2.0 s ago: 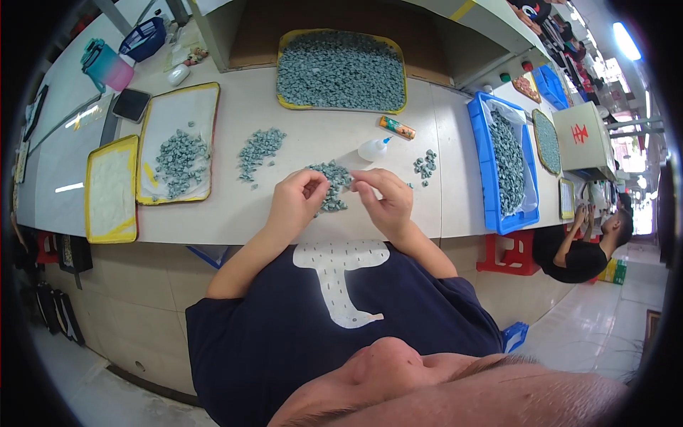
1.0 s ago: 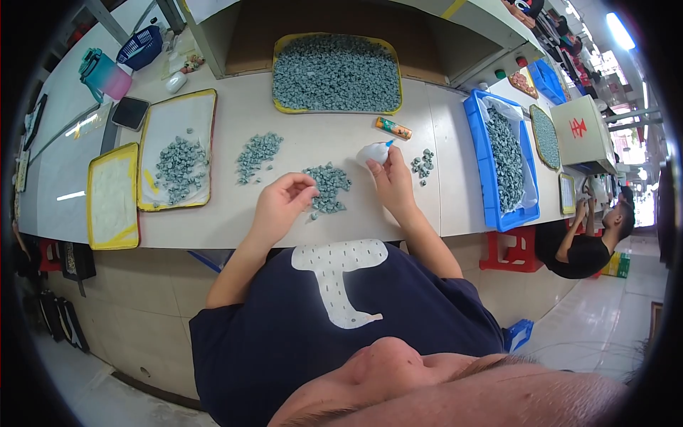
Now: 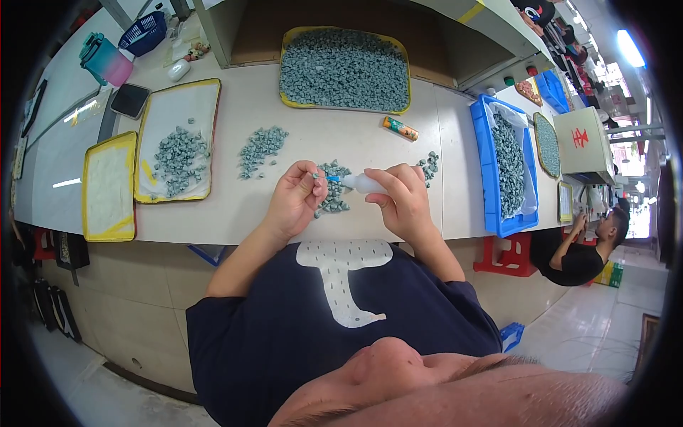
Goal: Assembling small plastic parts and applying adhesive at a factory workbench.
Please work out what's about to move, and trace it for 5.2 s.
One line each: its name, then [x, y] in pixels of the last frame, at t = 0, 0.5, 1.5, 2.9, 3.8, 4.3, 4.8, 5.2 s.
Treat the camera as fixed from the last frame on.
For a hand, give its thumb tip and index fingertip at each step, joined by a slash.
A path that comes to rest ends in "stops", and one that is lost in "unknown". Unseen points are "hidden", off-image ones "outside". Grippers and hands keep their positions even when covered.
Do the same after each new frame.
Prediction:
white glue bottle with blue nozzle: [365, 184] [362, 184] [366, 155] stops
small gray-green plastic part: [316, 176] [312, 178] [348, 176] [336, 188] [329, 186] [330, 188] [339, 196] hidden
left hand: [311, 172]/[313, 173] [307, 174]/[309, 176] [341, 177]/[345, 173] [329, 189]/[332, 185] [322, 187]/[325, 184] [322, 193]/[325, 188] [330, 203]/[333, 197] [326, 193]/[326, 186]
right hand: [367, 196]/[370, 172] [361, 197]/[364, 174] [400, 161]/[403, 145] [349, 195]/[348, 184] [341, 196]/[339, 186] [338, 196]/[339, 190] [342, 202]/[345, 195] [366, 183]/[361, 176]

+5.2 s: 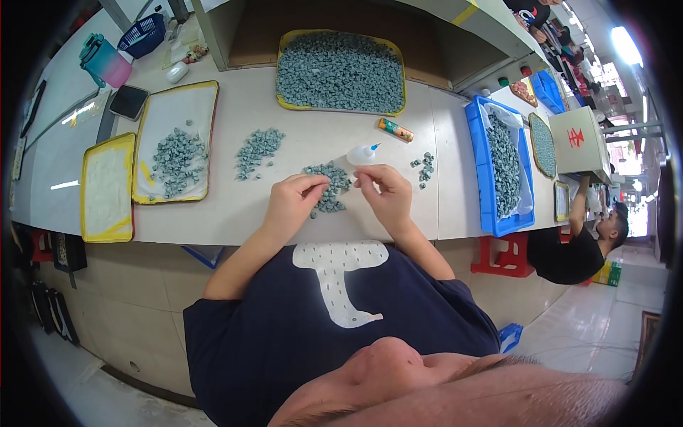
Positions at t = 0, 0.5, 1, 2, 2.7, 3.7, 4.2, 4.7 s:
white glue bottle with blue nozzle: [362, 155] [364, 156] [366, 172] [354, 181] [380, 167] [352, 188] stops
small gray-green plastic part: hidden hidden [327, 181] [310, 177] [318, 179] [307, 185] stops
left hand: [322, 189]/[322, 182] [269, 168]/[269, 159] [323, 184]/[324, 180] [308, 178]/[308, 175] [320, 183]/[316, 178] [309, 186]/[305, 182] stops
right hand: [361, 180]/[356, 173] [365, 164]/[368, 143] [364, 182]/[371, 158] [360, 186]/[354, 166] [373, 178]/[381, 151] [354, 203]/[347, 183] stops

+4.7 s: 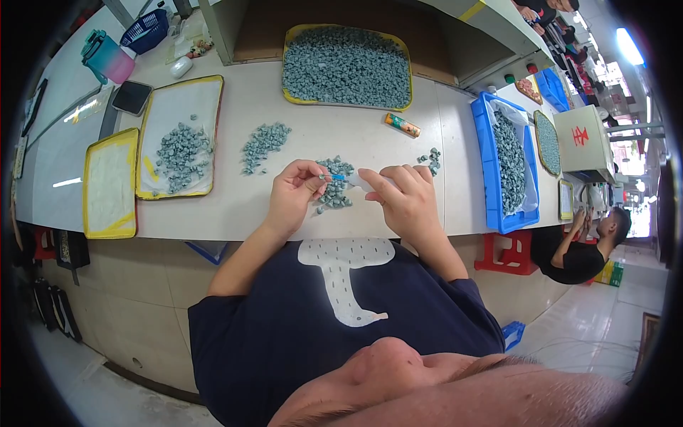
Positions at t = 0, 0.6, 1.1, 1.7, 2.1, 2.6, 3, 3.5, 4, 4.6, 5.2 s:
white glue bottle with blue nozzle: [363, 180] [385, 151] [382, 139] stops
small gray-green plastic part: [321, 177] [321, 165] [340, 158] [342, 164] [343, 166] [338, 169] [337, 165] [330, 167] [329, 173] [337, 173] hidden
small gray-green plastic piece: hidden hidden hidden [432, 148] [425, 144] [357, 160] [344, 163] [333, 166] [332, 172] [339, 172] hidden
left hand: [322, 178]/[319, 174] [320, 168]/[317, 164] [341, 158]/[338, 154] [342, 168]/[338, 162] [342, 170]/[339, 164] [336, 171]/[336, 165] [333, 171]/[332, 163] [325, 176]/[325, 166] [321, 174]/[322, 168] [328, 177]/[331, 171] [279, 160]/[278, 151]
right hand: [369, 195]/[364, 173] [381, 157]/[385, 130] [400, 136]/[402, 121] [437, 152]/[433, 142] [426, 150]/[423, 138] [364, 165]/[360, 157] [350, 167]/[348, 156] [339, 173]/[338, 166] [336, 178]/[338, 173] [342, 179]/[342, 172] [385, 157]/[388, 149]

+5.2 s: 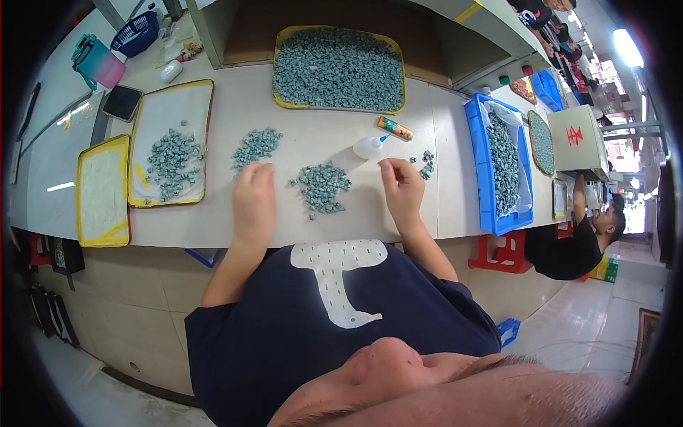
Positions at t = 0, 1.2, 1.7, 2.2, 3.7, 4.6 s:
white glue bottle with blue nozzle: [369, 147] [369, 179] [360, 193] [358, 195] [368, 159] [368, 159]
small gray-green plastic part: hidden [330, 178] [306, 174] [306, 174] [344, 179] [385, 190]
left hand: [270, 174]/[269, 166] [323, 179]/[325, 170] [302, 175]/[303, 159] [300, 173]/[305, 160] [338, 179]/[342, 168] [376, 189]/[370, 180]
right hand: [379, 169]/[382, 160] [370, 196]/[379, 169] [351, 207]/[358, 179] [348, 209]/[355, 183] [429, 165]/[428, 148] [405, 190]/[409, 179]

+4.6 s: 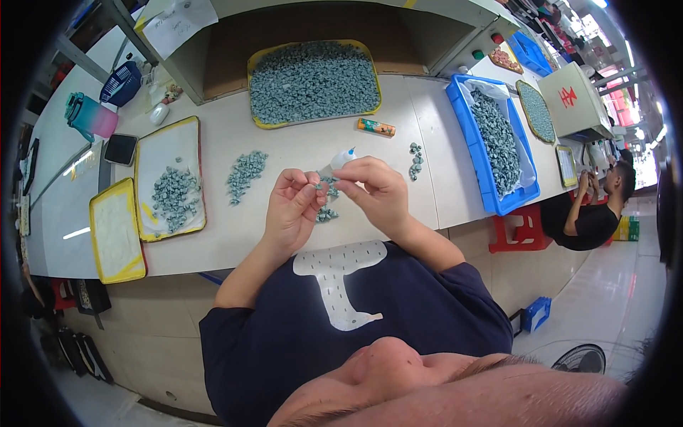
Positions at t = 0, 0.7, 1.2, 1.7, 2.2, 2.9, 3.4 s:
small gray-green plastic part: [318, 187] [331, 189] [341, 196] [342, 198] [330, 207] hidden hidden
small gray-green plastic piece: [332, 180] [335, 188] [344, 195] [345, 197] [333, 205] hidden hidden
left hand: [309, 188]/[302, 180] [322, 194]/[307, 182] unknown
right hand: [341, 183]/[338, 171] [340, 193]/[341, 187] [348, 201]/[351, 197] [347, 206]/[354, 195] [333, 212]/[334, 202] [327, 201]/[319, 191] [342, 176]/[346, 162]

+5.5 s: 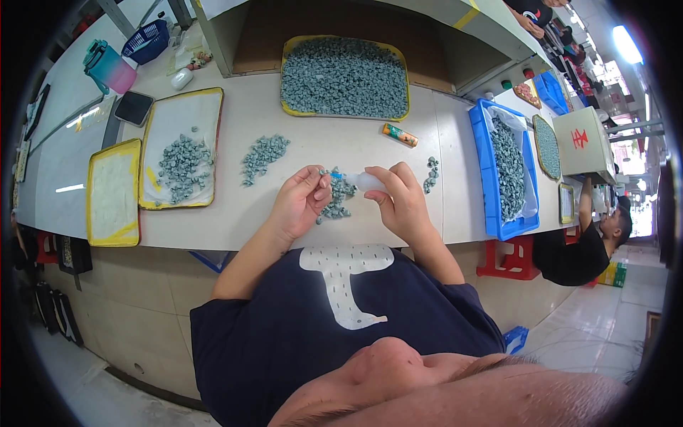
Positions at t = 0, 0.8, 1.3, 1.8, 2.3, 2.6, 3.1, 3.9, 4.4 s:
white glue bottle with blue nozzle: [367, 181] [386, 161] [391, 166] stops
small gray-green plastic part: [322, 172] [349, 176] [350, 179] [361, 181] [379, 190] [378, 189] [383, 188] [380, 197] [385, 203]
small gray-green plastic piece: hidden hidden [448, 160] [423, 165] [385, 189] [384, 187] [386, 187] [383, 196] [388, 203]
left hand: [315, 170]/[322, 173] [340, 173]/[349, 178] [342, 173]/[350, 180] [353, 176]/[360, 182] [372, 186]/[378, 187] [370, 185]/[377, 187] [371, 185]/[378, 185] [373, 200]/[373, 193] [378, 208]/[384, 205]
right hand: [367, 192]/[370, 168] [383, 173]/[389, 153] [445, 160]/[449, 153] [428, 172]/[427, 161] [392, 191]/[391, 180] [389, 192]/[390, 181] [392, 192]/[399, 186] [386, 201]/[397, 202] [384, 206]/[389, 199]

